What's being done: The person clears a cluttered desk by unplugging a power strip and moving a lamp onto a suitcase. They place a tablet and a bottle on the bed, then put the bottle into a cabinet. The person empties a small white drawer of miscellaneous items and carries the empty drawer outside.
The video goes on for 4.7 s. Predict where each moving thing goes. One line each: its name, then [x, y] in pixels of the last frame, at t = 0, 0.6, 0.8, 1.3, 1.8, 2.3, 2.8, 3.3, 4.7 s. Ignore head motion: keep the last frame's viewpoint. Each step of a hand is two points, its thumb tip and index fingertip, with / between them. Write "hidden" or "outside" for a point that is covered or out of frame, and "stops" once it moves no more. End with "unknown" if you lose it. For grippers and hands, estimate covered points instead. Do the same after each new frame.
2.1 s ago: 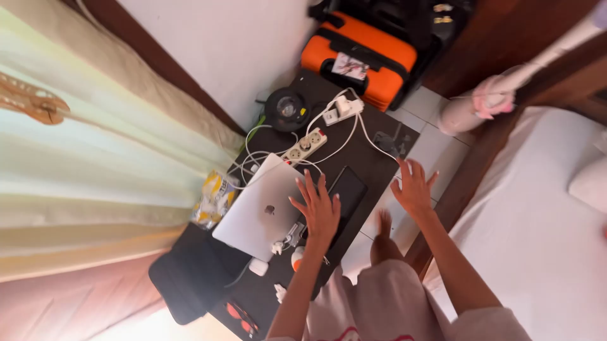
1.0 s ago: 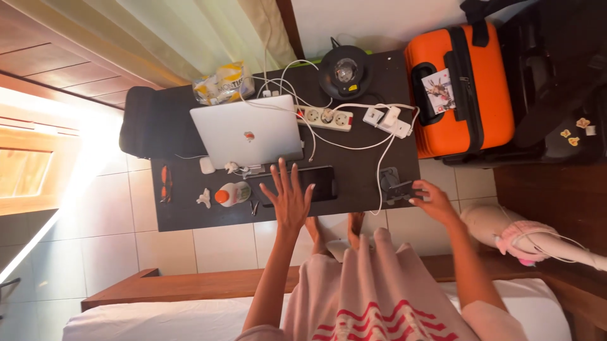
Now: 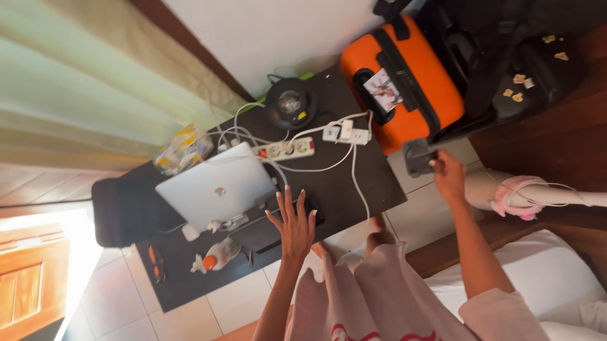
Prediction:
dark grey phone stand: [419, 157] [446, 88] stops
round black lamp: [290, 103] [290, 103] [290, 103] [290, 103] [288, 103] [277, 88] [278, 90] [293, 49] [384, 45]
left hand: [315, 211]/[303, 193] [370, 153]/[357, 138] [366, 155]/[353, 138] [313, 134]/[297, 121] [271, 108]/[260, 112] [282, 107]/[273, 104] [274, 92]/[254, 96] [279, 52]/[267, 52] [336, 68]/[358, 78]
right hand: [431, 160]/[433, 160] [463, 81]/[466, 81] [464, 80]/[466, 81] [388, 84]/[389, 71] [300, 87]/[317, 95] [322, 102]/[324, 104] [311, 84]/[312, 91] [329, 47]/[332, 56] [471, 67]/[461, 69]

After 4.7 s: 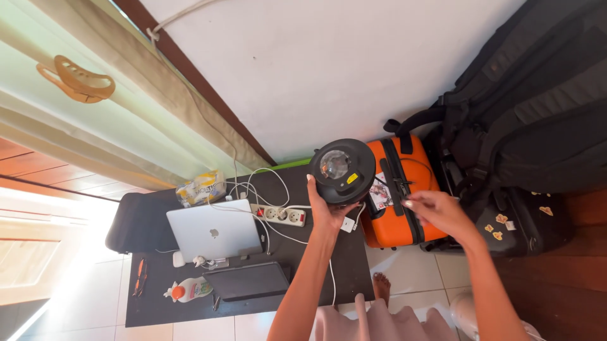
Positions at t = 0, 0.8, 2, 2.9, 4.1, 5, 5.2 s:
round black lamp: [341, 170] [350, 161] [372, 201] [373, 183] [413, 151] [424, 160] [427, 164]
left hand: [306, 175]/[331, 183] [318, 165]/[323, 173] [367, 176]/[353, 168] [329, 154]/[343, 164] [400, 154]/[380, 154] [403, 147]/[391, 156] [401, 157]/[396, 169]
right hand: [411, 205]/[406, 203] [376, 201]/[386, 194] [379, 170]/[383, 169] [399, 159]/[393, 151] [427, 151]/[432, 153] [437, 146]/[439, 160] [436, 146]/[444, 157]

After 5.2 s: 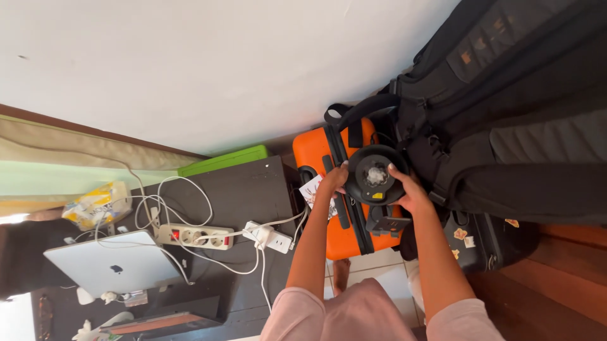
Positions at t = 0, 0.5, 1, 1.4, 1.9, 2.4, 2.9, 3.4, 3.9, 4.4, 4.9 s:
short white charging cable: [263, 279] [263, 279] [263, 279] [263, 279] [263, 279] [267, 274] [220, 231] [165, 193] [182, 199] [258, 200] [254, 198]
left hand: [346, 162]/[343, 172] [361, 163]/[350, 151] [262, 265]/[260, 249] outside outside [183, 317]/[180, 301] [236, 320]/[250, 301] outside outside/[217, 330] [185, 315]/[181, 304] [197, 263]/[185, 263]
right hand: [384, 160]/[398, 166] [397, 168]/[415, 177] [345, 213]/[355, 195] [259, 265]/[258, 257] [250, 288]/[245, 281] [240, 287]/[240, 280] [186, 281]/[179, 264] [155, 256]/[140, 229] [138, 188]/[159, 193] [271, 198]/[267, 203] [182, 247]/[172, 237]

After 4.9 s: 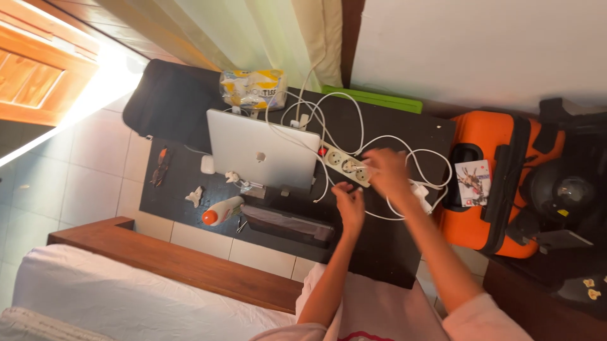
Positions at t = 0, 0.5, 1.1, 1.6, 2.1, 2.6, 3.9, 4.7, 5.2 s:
cream power strip with red switch: [345, 165] [346, 165] [356, 161] [406, 158] [408, 163] [404, 178] [544, 186] outside [562, 211]
white power strip with charger: [418, 196] [397, 182] [414, 199] [414, 199] [414, 199] [414, 199] [414, 199] [437, 206] [492, 174]
long white laptop charging cable: [327, 175] [327, 175] [327, 175] [327, 175] [327, 175] [337, 126] [350, 212] [386, 203] [386, 203]
left hand: [358, 189]/[344, 183] [342, 170]/[326, 166] [363, 145]/[327, 154] [413, 146]/[381, 155] [424, 162]/[380, 164] [392, 132]/[372, 94] [390, 248]/[378, 233] [440, 214]/[449, 190] [513, 193]/[536, 173]
right hand: [366, 169]/[363, 156] [395, 176]/[393, 168] [415, 220]/[429, 186] [430, 253]/[434, 234] [422, 178]/[423, 159] [412, 192]/[410, 173] [542, 191]/[532, 181] outside [538, 222]/[530, 219]

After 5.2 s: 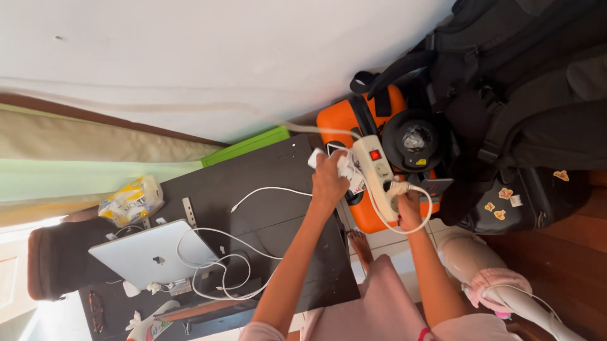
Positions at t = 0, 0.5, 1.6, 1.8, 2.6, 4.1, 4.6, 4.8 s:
cream power strip with red switch: [377, 177] [377, 154] [311, 156] stops
white power strip with charger: [334, 166] [331, 160] [331, 169] [340, 162] [366, 98] [355, 112] stops
short white charging cable: [280, 189] [280, 189] [269, 196] [304, 198] [301, 107] [321, 107] stops
left hand: [340, 181]/[347, 154] [323, 168]/[323, 141] [325, 217]/[278, 162] [295, 192]/[291, 176] [298, 139]/[285, 126] [352, 125]/[338, 114] [349, 132]/[337, 128] [350, 133]/[333, 124]
right hand: [396, 184]/[392, 183] [399, 184]/[402, 185] [338, 189]/[338, 148] [346, 178]/[347, 141] [360, 116]/[381, 92] [398, 171]/[408, 170] [395, 167]/[395, 159] [391, 167]/[393, 161]

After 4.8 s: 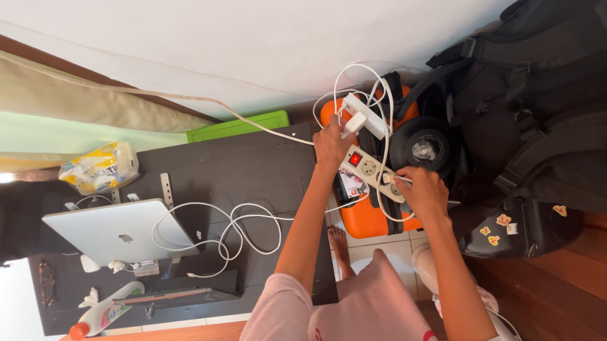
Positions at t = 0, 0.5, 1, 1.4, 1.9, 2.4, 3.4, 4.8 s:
cream power strip with red switch: [377, 174] [373, 173] [372, 176] [370, 181] [369, 177] [360, 175] [327, 236] outside
white power strip with charger: [365, 116] [362, 116] [362, 116] [362, 116] [362, 116] [355, 111] [409, 72] [256, 293]
short white charging cable: [324, 97] [324, 97] [324, 97] [324, 97] [324, 97] [322, 92] [316, 76] hidden
long white laptop charging cable: [232, 224] [232, 224] [232, 224] [232, 224] [232, 224] [232, 224] [185, 262] [159, 273]
left hand: [355, 136]/[338, 123] [360, 162]/[366, 137] [359, 187]/[371, 164] [356, 174]/[331, 158] [367, 196]/[351, 184] [360, 181]/[344, 174] [290, 216]/[292, 198] outside
right hand: [396, 182]/[399, 176] [388, 181]/[395, 179] [395, 174]/[406, 170] [465, 93]/[475, 98] [408, 88]/[395, 98] [353, 130]/[374, 96] [440, 135]/[436, 92] outside

